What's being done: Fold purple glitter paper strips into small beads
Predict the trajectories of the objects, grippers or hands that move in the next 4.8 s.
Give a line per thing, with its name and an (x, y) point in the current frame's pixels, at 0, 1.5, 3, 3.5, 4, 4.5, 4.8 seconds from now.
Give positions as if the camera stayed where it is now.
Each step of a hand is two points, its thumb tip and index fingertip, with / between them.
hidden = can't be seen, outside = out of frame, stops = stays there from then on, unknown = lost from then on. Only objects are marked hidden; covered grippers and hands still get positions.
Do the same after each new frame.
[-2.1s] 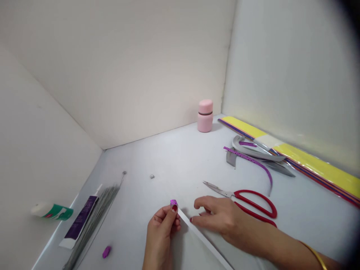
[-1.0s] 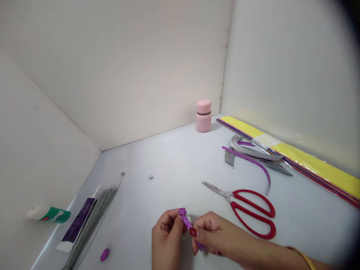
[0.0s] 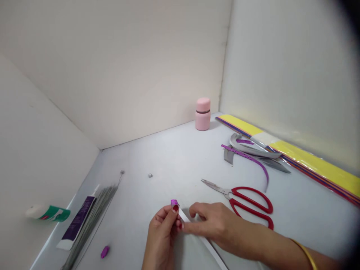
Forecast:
purple glitter paper strip with folded end: (175, 205) (194, 216) (197, 214) (197, 213) (198, 213) (199, 210) (195, 209)
left hand: (179, 204)/(179, 215) (195, 218)/(197, 226) (200, 220)/(206, 235) (199, 218)/(200, 225) (200, 221)/(200, 233) (195, 218)/(198, 226) (202, 220)/(201, 227)
right hand: (200, 227)/(184, 233) (192, 212)/(193, 216) (193, 206)/(199, 217) (194, 204)/(200, 215) (196, 200)/(200, 213) (197, 199)/(201, 212) (194, 210)/(201, 223)

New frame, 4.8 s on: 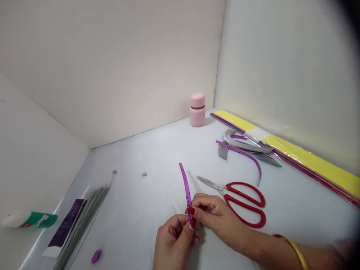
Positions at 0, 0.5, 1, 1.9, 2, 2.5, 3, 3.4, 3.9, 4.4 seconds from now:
purple glitter paper strip with folded end: (190, 208) (194, 206) (186, 209) (179, 210) (177, 210) (185, 206) (189, 212) (187, 207) (189, 209) (189, 212)
left hand: (196, 220)/(196, 226) (195, 219)/(200, 229) (185, 210)/(185, 216) (183, 211)/(186, 221) (181, 210)/(183, 220) (188, 216)/(189, 223) (185, 215)/(188, 228) (194, 217)/(193, 225) (188, 215)/(189, 215) (190, 216)/(191, 223)
right hand: (188, 209)/(195, 222) (187, 210)/(193, 217) (185, 216)/(192, 222) (183, 216)/(186, 223) (183, 217)/(186, 223) (186, 209)/(189, 211) (187, 203)/(192, 212) (186, 211)/(191, 219) (189, 202)/(192, 211) (187, 207)/(193, 213)

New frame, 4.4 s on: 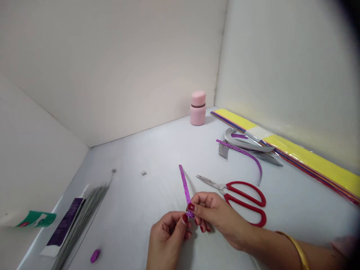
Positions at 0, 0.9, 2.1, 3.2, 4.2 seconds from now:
left hand: (190, 216)/(191, 222) (192, 217)/(194, 222) (197, 220)/(195, 226) (194, 217)/(198, 232) (189, 214)/(189, 225)
right hand: (188, 207)/(193, 213) (187, 205)/(193, 213) (185, 215)/(193, 221) (187, 212)/(195, 218) (187, 204)/(195, 210)

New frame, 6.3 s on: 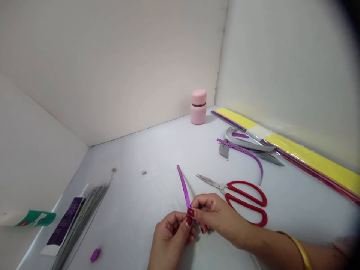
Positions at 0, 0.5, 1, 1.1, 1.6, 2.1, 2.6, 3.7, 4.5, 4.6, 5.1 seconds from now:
purple glitter paper strip with folded end: (188, 207) (186, 209) (186, 208) (186, 208) (184, 208) (184, 210) (185, 211) (193, 215) (188, 212) (186, 210) (192, 216)
left hand: (193, 217)/(193, 224) (189, 215)/(189, 218) (190, 214)/(190, 217) (190, 214)/(190, 218) (188, 213)/(187, 221) (188, 214)/(189, 222) (184, 211)/(189, 222) (197, 223)/(195, 226) (194, 219)/(192, 223) (193, 218)/(191, 223) (196, 221)/(193, 226)
right hand: (188, 211)/(194, 217) (194, 209)/(190, 210) (189, 209)/(191, 215) (188, 210)/(191, 215) (187, 215)/(190, 221) (191, 215)/(192, 225) (187, 215)/(193, 226) (189, 205)/(193, 212) (189, 207)/(193, 215) (188, 211)/(193, 219) (196, 207)/(184, 212)

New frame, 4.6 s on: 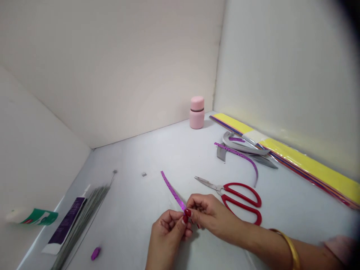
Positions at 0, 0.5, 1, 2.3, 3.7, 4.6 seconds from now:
purple glitter paper strip with folded end: (184, 208) (189, 214) (184, 211) (185, 210) (184, 215) (185, 212)
left hand: (190, 215)/(188, 222) (193, 218)/(190, 224) (185, 212)/(184, 218) (182, 217)/(186, 211) (184, 214)/(186, 218) (179, 222)/(185, 210)
right hand: (185, 209)/(190, 217) (193, 206)/(182, 210) (186, 216)/(181, 226) (186, 212)/(189, 222) (187, 217)/(188, 226) (185, 214)/(191, 231)

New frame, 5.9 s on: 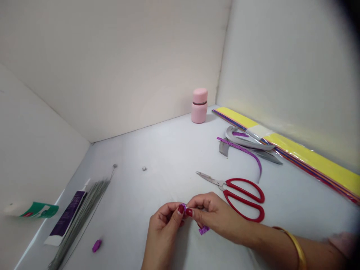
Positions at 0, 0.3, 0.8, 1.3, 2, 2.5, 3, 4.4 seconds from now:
purple glitter paper strip with folded end: (184, 208) (185, 208) (186, 211) (186, 215) (189, 223) (190, 225) (186, 215) (185, 207)
left hand: (185, 206)/(187, 212) (186, 208)/(188, 210) (190, 214)/(191, 209) (188, 217)/(190, 215) (191, 224)/(198, 222) (190, 222)/(192, 222) (189, 218)/(190, 217) (181, 215)/(186, 210)
right hand: (185, 212)/(186, 221) (185, 211)/(188, 220) (188, 210)/(190, 222) (188, 215)/(193, 225) (191, 222)/(196, 221) (190, 224)/(196, 224) (188, 212)/(192, 216) (187, 210)/(187, 217)

